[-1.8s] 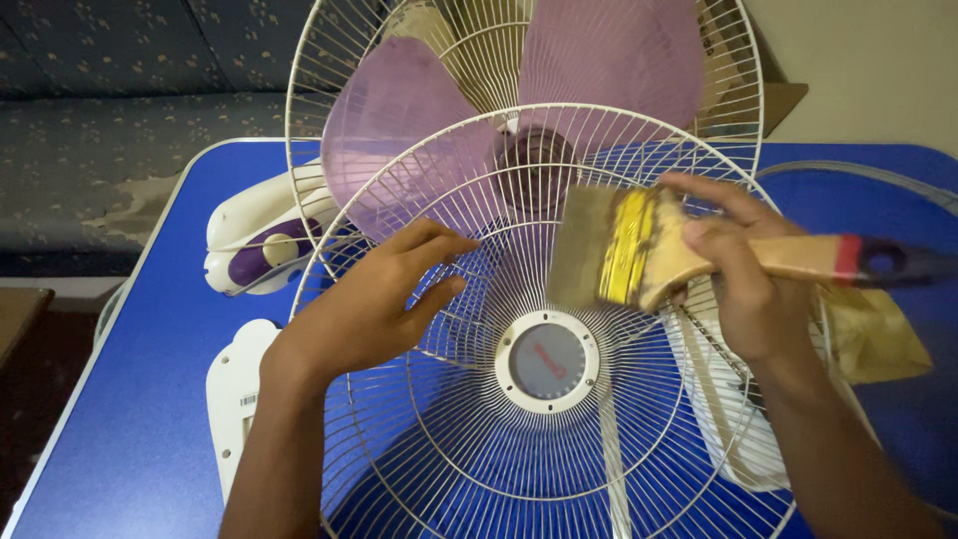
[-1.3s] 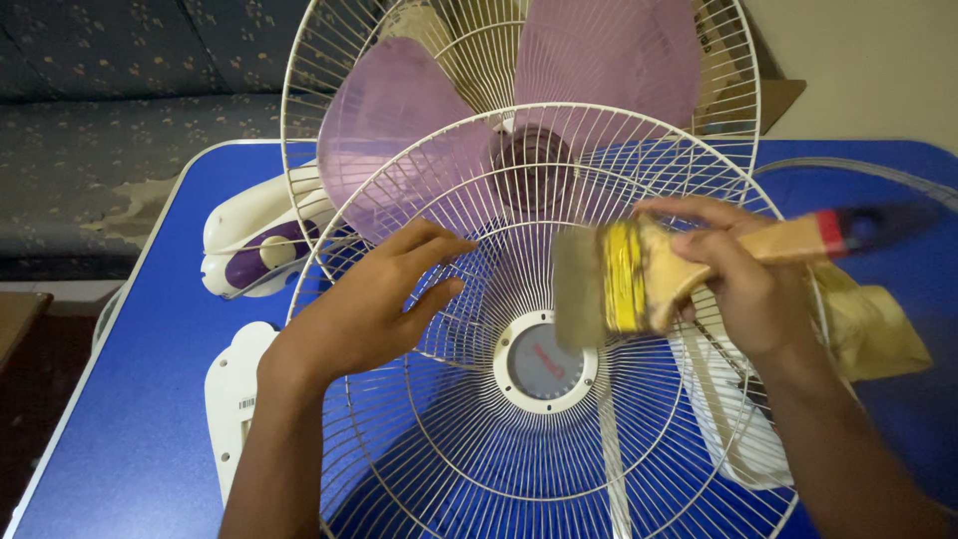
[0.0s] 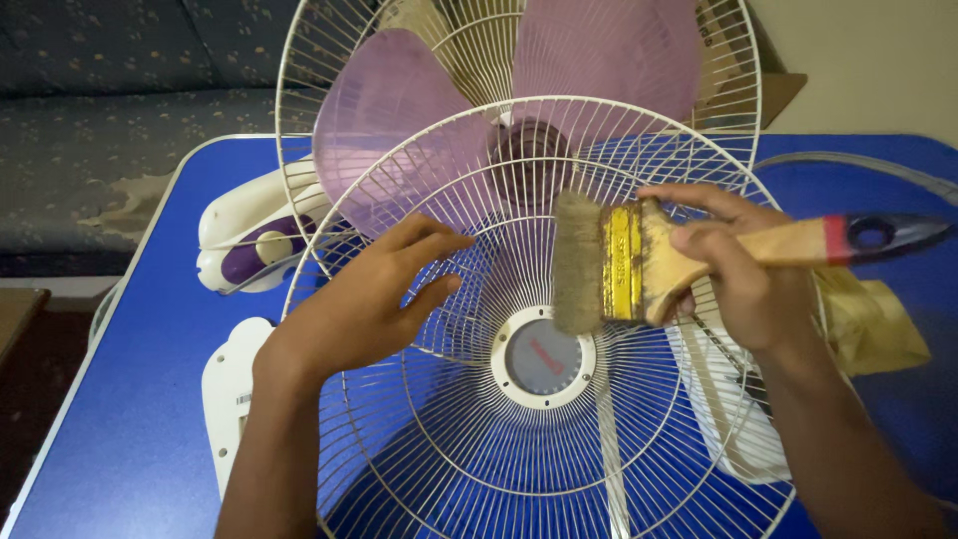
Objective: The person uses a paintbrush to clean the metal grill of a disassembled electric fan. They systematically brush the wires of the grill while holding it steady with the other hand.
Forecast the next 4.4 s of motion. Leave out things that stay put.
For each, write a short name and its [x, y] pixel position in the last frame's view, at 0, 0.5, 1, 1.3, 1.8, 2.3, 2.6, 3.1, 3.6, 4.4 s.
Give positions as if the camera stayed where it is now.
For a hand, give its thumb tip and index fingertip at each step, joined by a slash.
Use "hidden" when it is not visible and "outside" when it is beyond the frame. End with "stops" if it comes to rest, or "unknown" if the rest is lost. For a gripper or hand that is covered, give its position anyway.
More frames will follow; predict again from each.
wooden paintbrush with yellow ferrule: [686, 258] [699, 229] [694, 235] [722, 222] [678, 257] [673, 264] [678, 256] [678, 246] [688, 228] [677, 279]
right hand: [682, 234]/[645, 194] [706, 207]/[710, 139] [699, 207]/[677, 162] [730, 203]/[743, 121] [674, 233]/[636, 197] [671, 240]/[629, 211] [679, 232]/[642, 196] [684, 218]/[640, 190] [711, 205]/[672, 169] [665, 251]/[623, 233]

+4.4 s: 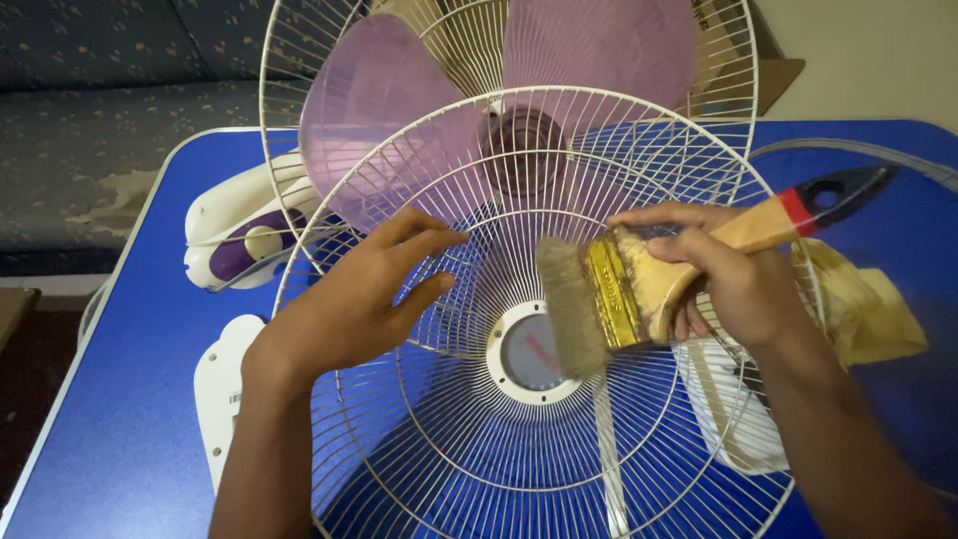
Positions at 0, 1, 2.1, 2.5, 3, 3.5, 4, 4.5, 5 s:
wooden paintbrush with yellow ferrule: [674, 269] [654, 251] [678, 243] [682, 288] [678, 243] [647, 297] [677, 340] [627, 349] [641, 326]
right hand: [662, 241]/[619, 224] [652, 229]/[617, 192] [679, 224]/[651, 178] [664, 260]/[624, 264] [678, 221]/[643, 180] [635, 279]/[616, 216] [647, 335]/[599, 298] [595, 339]/[555, 298] [620, 309]/[590, 292]

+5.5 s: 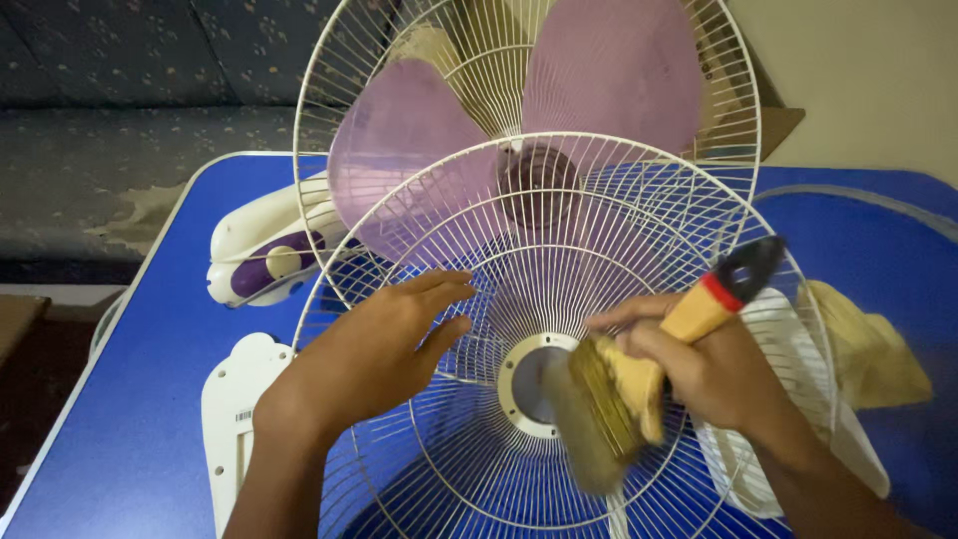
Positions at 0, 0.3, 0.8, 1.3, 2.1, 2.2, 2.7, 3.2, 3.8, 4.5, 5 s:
wooden paintbrush with yellow ferrule: [650, 364] [628, 384] [624, 367] [648, 350] [624, 393] [642, 399] [674, 298] [645, 295] [673, 298] [748, 286] [753, 243]
white wire front fan grill with round badge: [548, 383] [548, 378] [546, 380] [545, 379] [545, 381] [545, 380] [538, 388] [520, 451] [536, 439] [548, 409] [554, 310]
left hand: [465, 327]/[470, 294] [472, 342]/[474, 296] [470, 364]/[474, 318] [474, 369]/[473, 325] [470, 372]/[480, 322] [468, 372]/[477, 323] [453, 340]/[464, 291] [478, 503]/[470, 422] [316, 408]/[329, 400] [329, 367]/[342, 347] [332, 226]/[335, 235]
right hand: [626, 336]/[587, 325] [605, 375]/[573, 354] [607, 353]/[567, 325] [633, 324]/[615, 333] [608, 383]/[566, 361] [622, 373]/[585, 356] [675, 273]/[652, 240] [631, 272]/[614, 243] [655, 282]/[646, 240] [743, 268]/[729, 227] [765, 230]/[778, 176]

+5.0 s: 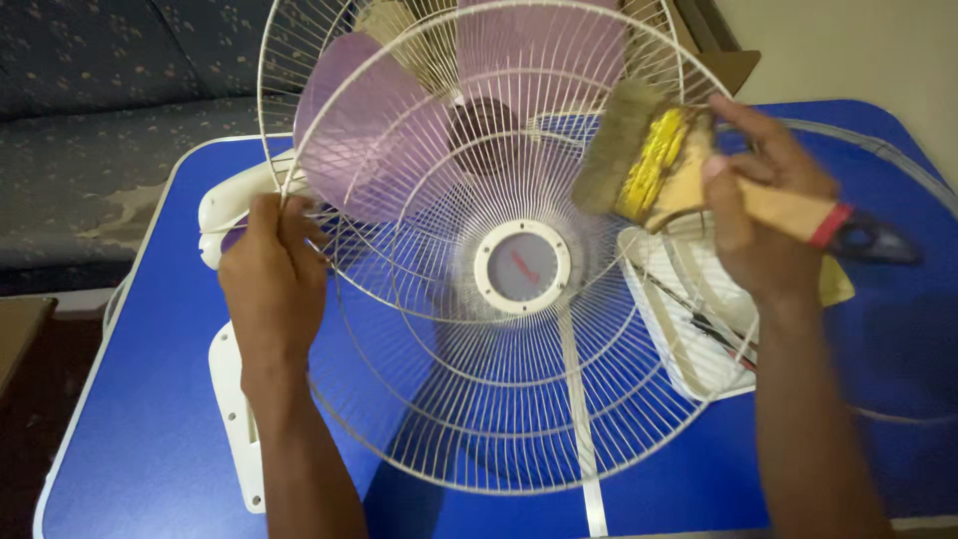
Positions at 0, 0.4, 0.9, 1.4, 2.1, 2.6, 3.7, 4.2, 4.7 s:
wooden paintbrush with yellow ferrule: [707, 183] [644, 303] [622, 317] [645, 314] [653, 304] [651, 268] [651, 311] [661, 300] [652, 313]
white wire front fan grill with round badge: [522, 266] [502, 244] [507, 239] stops
left hand: [297, 202]/[302, 211] [277, 181]/[279, 183] [437, 272]/[424, 218] [565, 351]/[506, 270] [566, 356]/[509, 272] [566, 354]/[507, 272] [556, 355]/[510, 270] [563, 357]/[510, 270] [528, 325]/[515, 272]
right hand: [716, 169]/[725, 115] [635, 307]/[667, 252] [608, 325]/[629, 291] [645, 319]/[655, 281] [645, 295]/[651, 252] [611, 247]/[634, 204] [640, 276]/[620, 264] [663, 270]/[642, 248] [641, 280]/[617, 265]

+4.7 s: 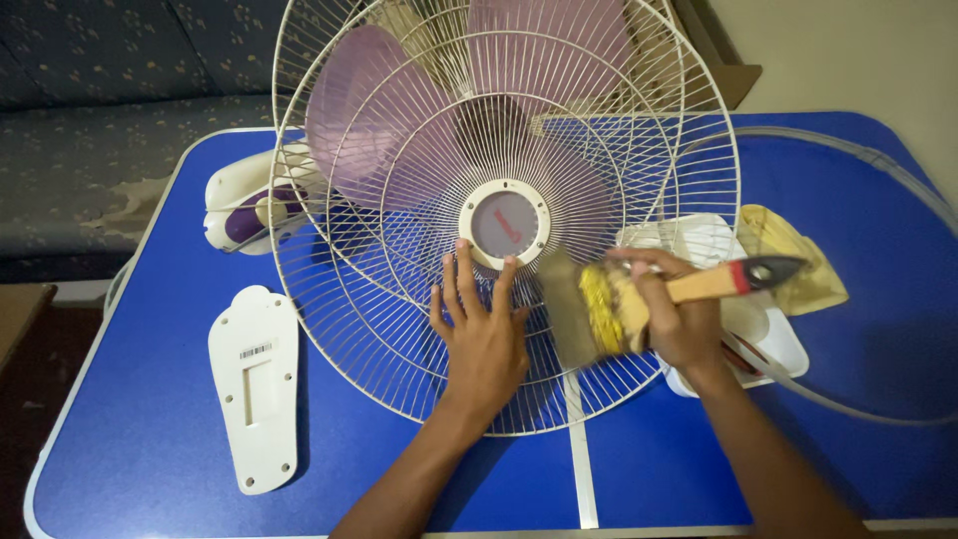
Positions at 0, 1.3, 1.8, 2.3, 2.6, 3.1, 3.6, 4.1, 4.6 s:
wooden paintbrush with yellow ferrule: [645, 299] [658, 288] [661, 287] [673, 267] [672, 263] [659, 280] [653, 305] [661, 285] [660, 289]
left hand: [524, 311]/[513, 258] [540, 315]/[514, 257] [552, 327]/[526, 253] stops
right hand: [635, 268]/[612, 254] [657, 254]/[633, 243] [656, 253]/[632, 244] [664, 246]/[685, 207] [657, 250]/[680, 201] [646, 256]/[662, 216] [634, 277]/[622, 249] [660, 258]/[657, 226] [654, 262]/[645, 237]

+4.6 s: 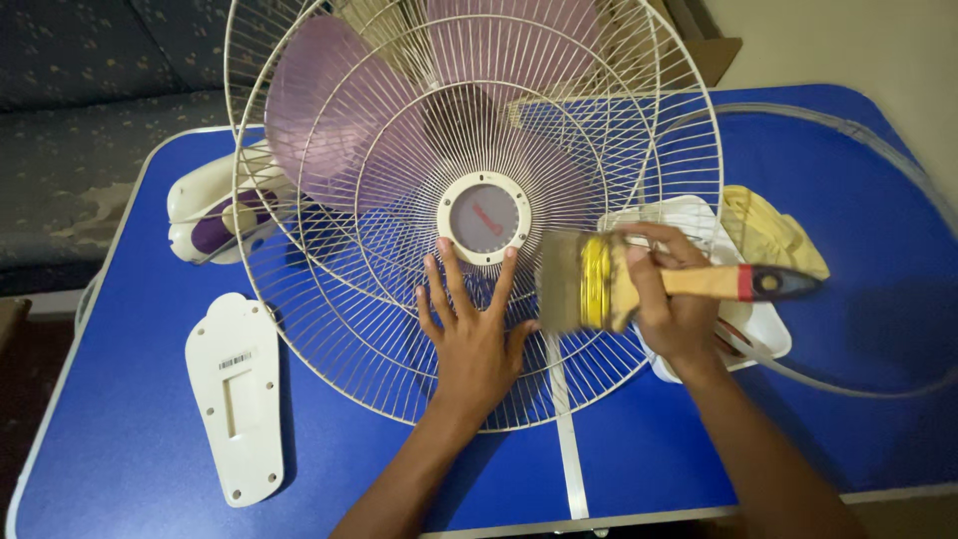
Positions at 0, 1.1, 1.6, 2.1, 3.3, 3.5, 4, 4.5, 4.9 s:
left hand: [536, 323]/[513, 254] [540, 323]/[514, 256] [540, 319]/[513, 253] [538, 320]/[512, 252] [525, 311]/[483, 248] [517, 305]/[485, 248] stops
right hand: [637, 255]/[627, 230] [648, 253]/[649, 221] [662, 246]/[662, 215] [624, 270]/[610, 249] [623, 253]/[614, 222] [615, 265]/[602, 238] [614, 276]/[594, 258] [622, 261]/[605, 240] [635, 242]/[629, 210]

